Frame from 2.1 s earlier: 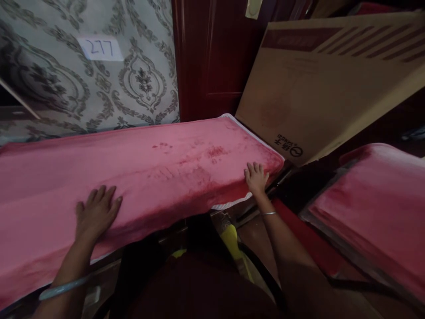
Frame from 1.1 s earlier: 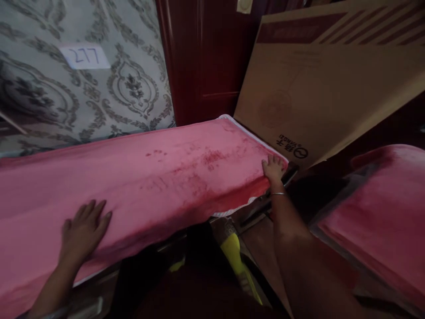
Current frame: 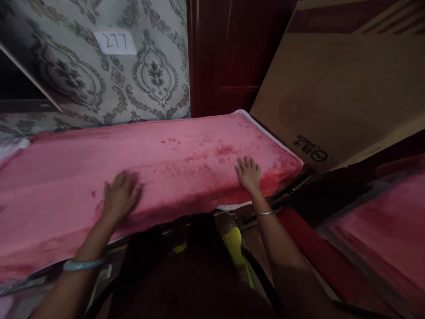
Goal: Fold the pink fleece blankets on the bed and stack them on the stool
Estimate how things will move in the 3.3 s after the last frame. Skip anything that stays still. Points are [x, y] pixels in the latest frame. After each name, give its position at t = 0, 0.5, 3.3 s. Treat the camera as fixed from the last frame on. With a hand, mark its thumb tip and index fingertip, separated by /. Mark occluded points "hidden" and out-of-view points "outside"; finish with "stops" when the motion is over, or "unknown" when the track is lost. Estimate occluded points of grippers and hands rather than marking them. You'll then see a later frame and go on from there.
left hand: [139, 184]/[135, 175] [220, 191]/[223, 175] unknown

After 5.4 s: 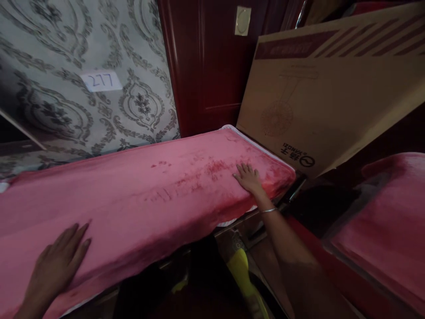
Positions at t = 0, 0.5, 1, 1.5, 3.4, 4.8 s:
right hand: [234, 175]/[237, 167] [235, 174]/[237, 167] [239, 164]/[240, 158] [238, 165]/[240, 159] [239, 168]/[241, 162] [226, 177]/[225, 171]

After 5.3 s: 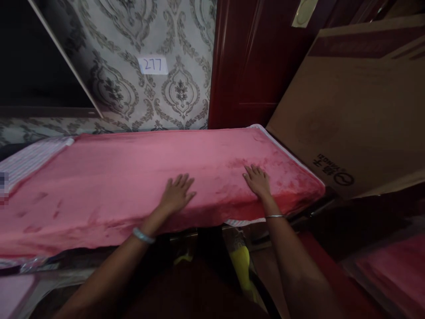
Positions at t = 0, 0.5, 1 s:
right hand: [244, 174]/[245, 167] [244, 173]/[245, 167] [213, 182]/[212, 171]

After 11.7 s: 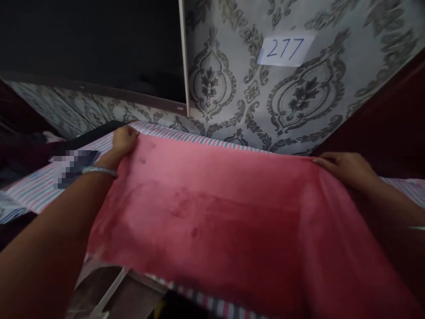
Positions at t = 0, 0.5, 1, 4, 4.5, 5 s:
pink fleece blanket: [266, 226] [264, 226] [260, 225] [255, 201] [298, 209] [287, 205]
left hand: [137, 135]/[136, 134] [151, 146]/[149, 145] [140, 162]/[138, 163] unknown
right hand: [311, 161]/[313, 166] [297, 174]/[299, 179] [279, 173]/[280, 173] outside outside outside

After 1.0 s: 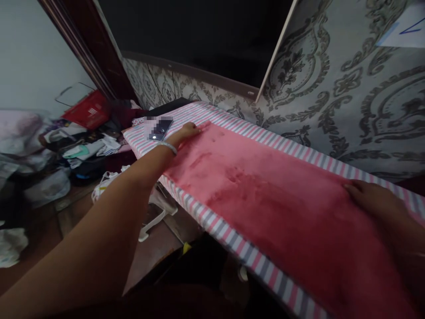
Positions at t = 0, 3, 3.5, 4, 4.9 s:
pink fleece blanket: [299, 222] [304, 197] [361, 221] [348, 211] [287, 191]

